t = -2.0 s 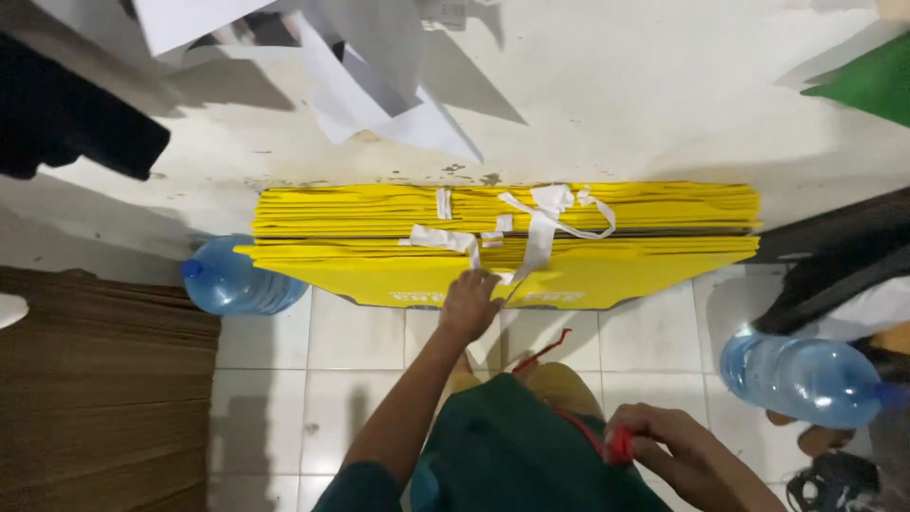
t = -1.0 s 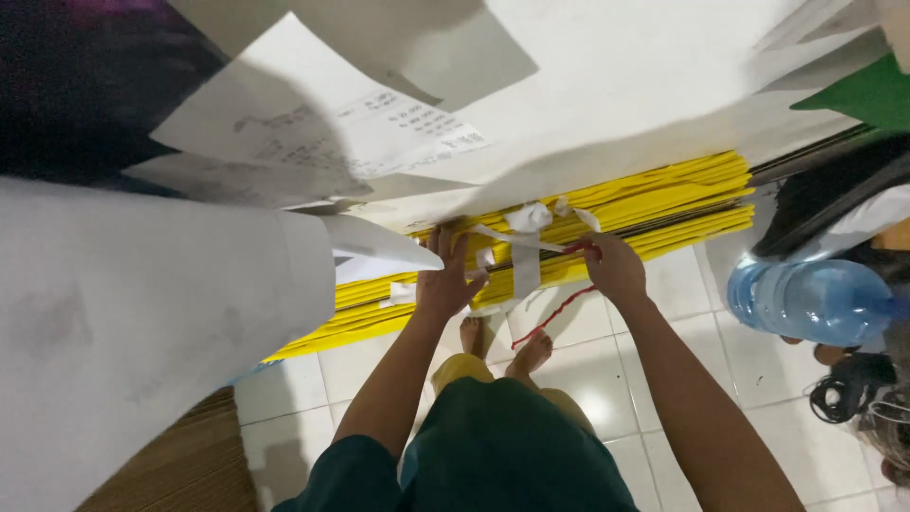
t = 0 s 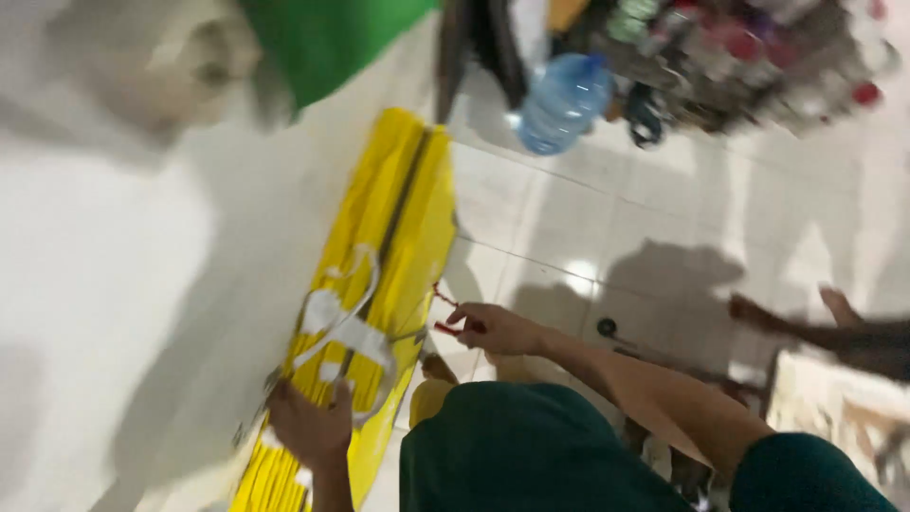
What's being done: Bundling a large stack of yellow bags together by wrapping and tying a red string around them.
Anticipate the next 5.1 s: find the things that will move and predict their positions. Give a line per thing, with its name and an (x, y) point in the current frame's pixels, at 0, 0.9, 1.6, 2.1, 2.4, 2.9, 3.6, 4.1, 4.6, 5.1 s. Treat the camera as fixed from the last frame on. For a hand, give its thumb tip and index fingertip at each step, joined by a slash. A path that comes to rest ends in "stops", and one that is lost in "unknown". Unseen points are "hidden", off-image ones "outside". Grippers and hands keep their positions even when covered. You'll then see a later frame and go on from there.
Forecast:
red string: (448, 303) (440, 336) (368, 322) (239, 407) (373, 385) (394, 423) (346, 415) (340, 392) (333, 377) (342, 380)
stack of yellow bags with white handles: (341, 363) (286, 443) (244, 462) (236, 497) outside outside outside outside outside outside
left hand: (340, 384)/(285, 380) (346, 389)/(272, 380) (387, 414)/(299, 391) (413, 426)/(326, 403) (379, 411)/(330, 403) (353, 385)/(348, 403) (324, 420)/(319, 405) (336, 418)/(344, 420) (336, 420)/(338, 419) (326, 424)/(326, 418)
right hand: (458, 335)/(448, 326) (439, 319)/(416, 313) (350, 315)/(356, 312) (214, 405)/(212, 410) (271, 398)/(243, 379) (376, 400)/(367, 405) (354, 410)/(358, 408) (351, 388)/(354, 387) (342, 379)/(345, 374) (349, 381)/(340, 377)

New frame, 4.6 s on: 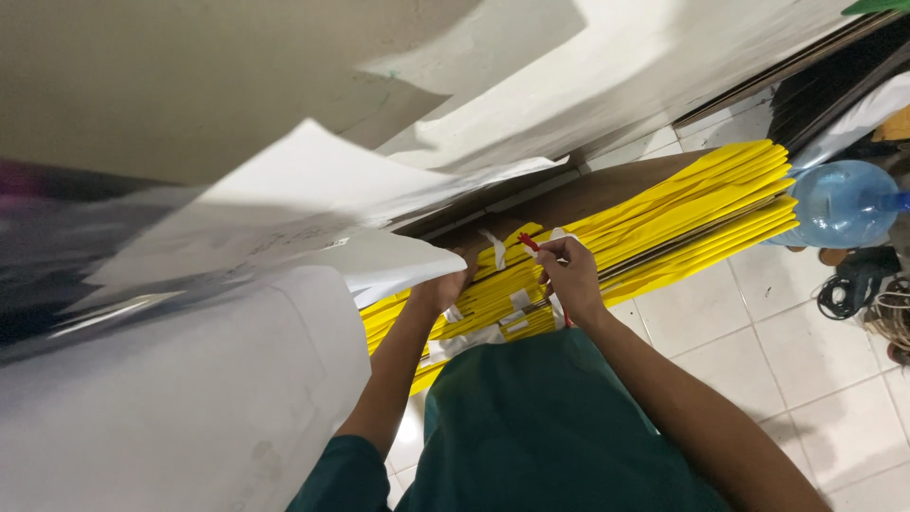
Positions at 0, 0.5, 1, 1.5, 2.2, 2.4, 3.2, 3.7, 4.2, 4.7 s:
red string: (530, 245) (521, 251) (524, 247) (556, 277) (537, 264) (465, 210) (477, 211) (484, 212) (472, 216) (478, 218)
stack of yellow bags with white handles: (512, 290) (510, 292) (512, 283) (511, 281) (488, 247) (486, 243) (482, 242) (479, 242) (484, 244) (485, 247)
left hand: (483, 273)/(479, 272) (473, 268)/(474, 264) (473, 265)/(481, 263) (474, 274)/(475, 259) (458, 252)/(454, 234) (456, 250)/(453, 247) (463, 257)/(461, 257) (461, 262)/(455, 252) (485, 266)/(457, 258) (498, 306)/(457, 257)
right hand: (540, 253)/(538, 251) (527, 257)/(520, 247) (531, 254)/(523, 246) (520, 231)/(514, 225) (466, 218)/(460, 220) (453, 214)/(456, 214) (473, 214)/(468, 212) (481, 225)/(474, 204) (485, 229)/(477, 219) (487, 219)/(478, 213)

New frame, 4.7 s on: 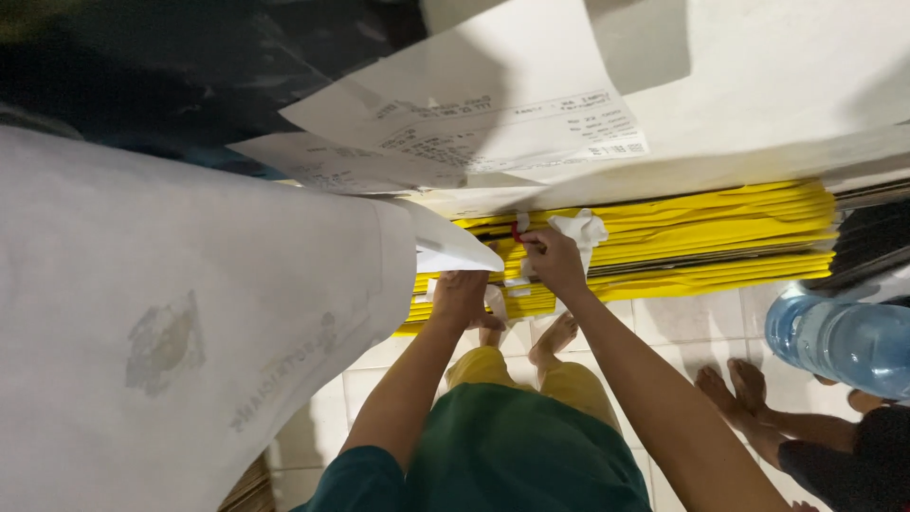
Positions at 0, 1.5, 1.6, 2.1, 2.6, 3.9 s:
left hand: (512, 326)/(488, 268) (498, 318)/(492, 270) (511, 318)/(493, 262) (517, 301)/(489, 262) (523, 279)/(485, 242) (498, 326)/(488, 277)
right hand: (528, 242)/(521, 235) (537, 282)/(529, 258) (534, 279)/(530, 259) (529, 254)/(523, 245) (526, 243)/(523, 240) (510, 248)/(507, 248)

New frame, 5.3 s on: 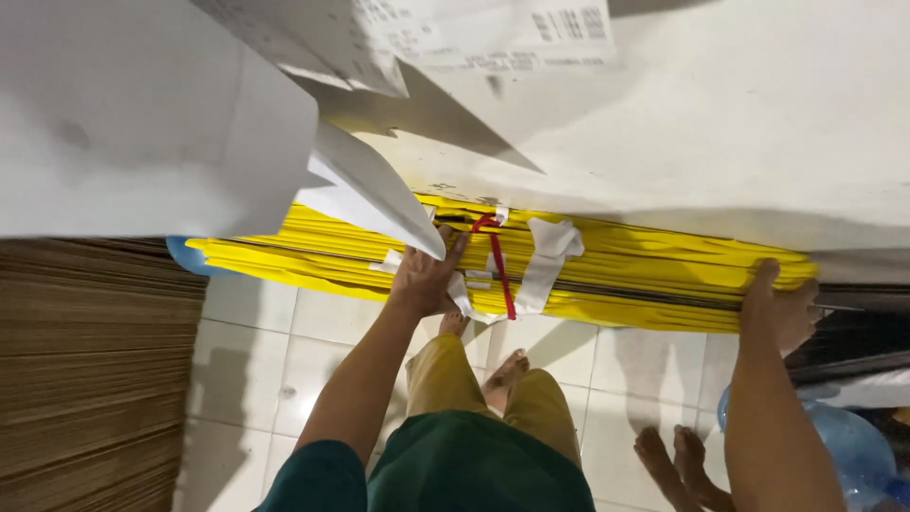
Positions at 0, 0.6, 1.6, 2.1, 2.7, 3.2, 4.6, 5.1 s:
red string: (499, 260) (499, 260) (499, 260) (494, 244) (492, 232) (484, 227) (496, 243) (489, 248)
left hand: (462, 308)/(468, 234) (462, 304)/(468, 227) (451, 308)/(463, 242) (455, 307)/(476, 244) (453, 299)/(474, 252) stops
right hand: (776, 263)/(816, 284) (787, 286)/(787, 306) (572, 274)/(582, 271) (492, 264)/(503, 263) (494, 241)/(498, 233) (491, 237)/(489, 230) (498, 273)/(505, 278) (499, 275)/(505, 262)

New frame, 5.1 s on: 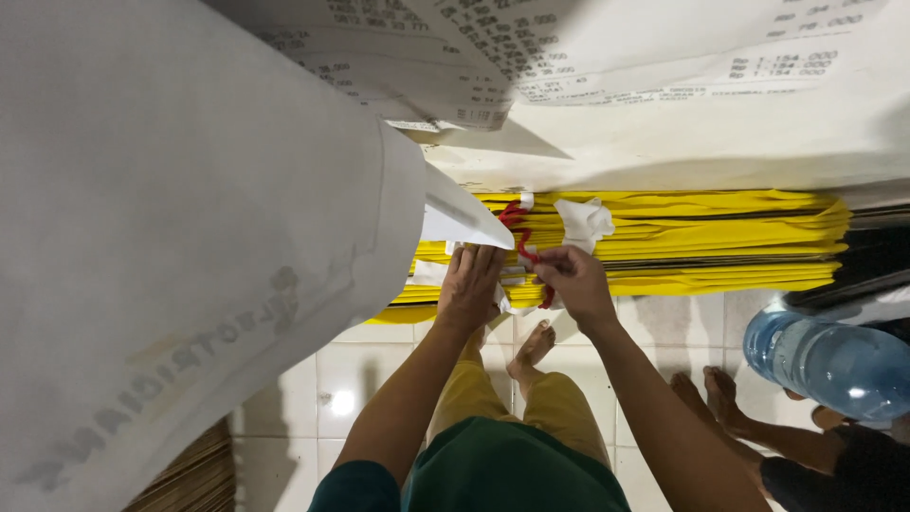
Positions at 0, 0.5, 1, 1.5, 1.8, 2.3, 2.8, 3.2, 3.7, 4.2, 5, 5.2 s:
red string: (523, 242) (515, 224) (513, 223) (523, 240) (527, 242) (532, 241) (532, 238) (527, 237) (520, 235) (511, 221) (523, 250) (523, 250)
left hand: (487, 303)/(502, 245) (486, 306)/(502, 248) (485, 301)/(500, 248) (489, 311)/(499, 252) (488, 310)/(500, 252) (492, 309)/(502, 253) (489, 307)/(502, 251) (486, 307)/(500, 255) (485, 309)/(499, 259) (486, 318)/(501, 261) (496, 303)/(506, 259) (505, 304)/(507, 261)
right hand: (538, 268)/(541, 254) (517, 244)/(515, 244) (531, 250)/(519, 250) (536, 290)/(543, 281) (541, 278)/(544, 273) (537, 264)/(539, 254) (537, 262)/(540, 252) (532, 260)/(534, 248) (527, 257)/(526, 248) (522, 257)/(524, 263) (807, 253)/(816, 275) (813, 259)/(824, 279)

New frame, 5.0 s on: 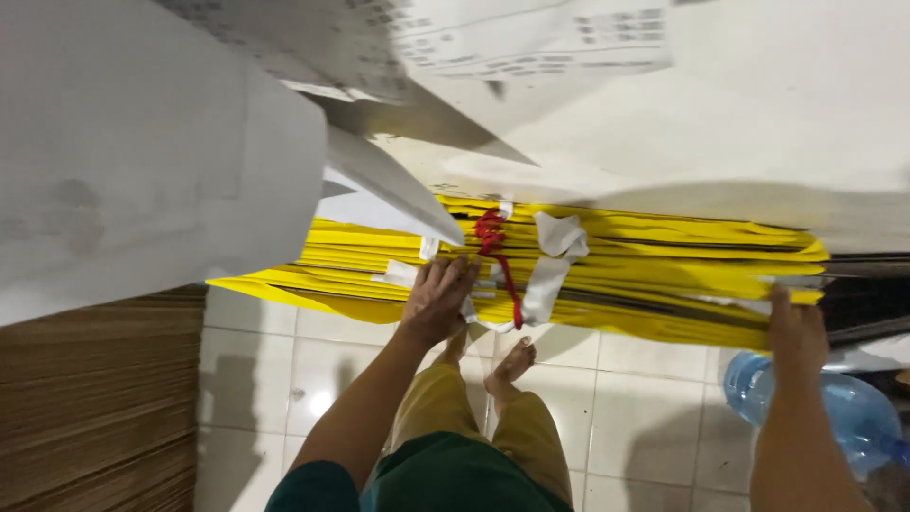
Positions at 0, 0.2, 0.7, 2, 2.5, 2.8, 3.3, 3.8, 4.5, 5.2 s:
left hand: (466, 306)/(477, 261) (475, 307)/(479, 263) (474, 310)/(475, 259) (456, 316)/(470, 266) (453, 313)/(470, 270) (453, 309)/(469, 269) (449, 315)/(467, 278) stops
right hand: (780, 284)/(789, 308) (786, 290)/(797, 312) (771, 282)/(815, 288) (492, 273)/(493, 270) (491, 262)/(490, 260) (486, 264)/(487, 260) (482, 275)/(482, 275) (506, 304)/(507, 286) (494, 300)/(494, 291) (483, 280)/(480, 275)

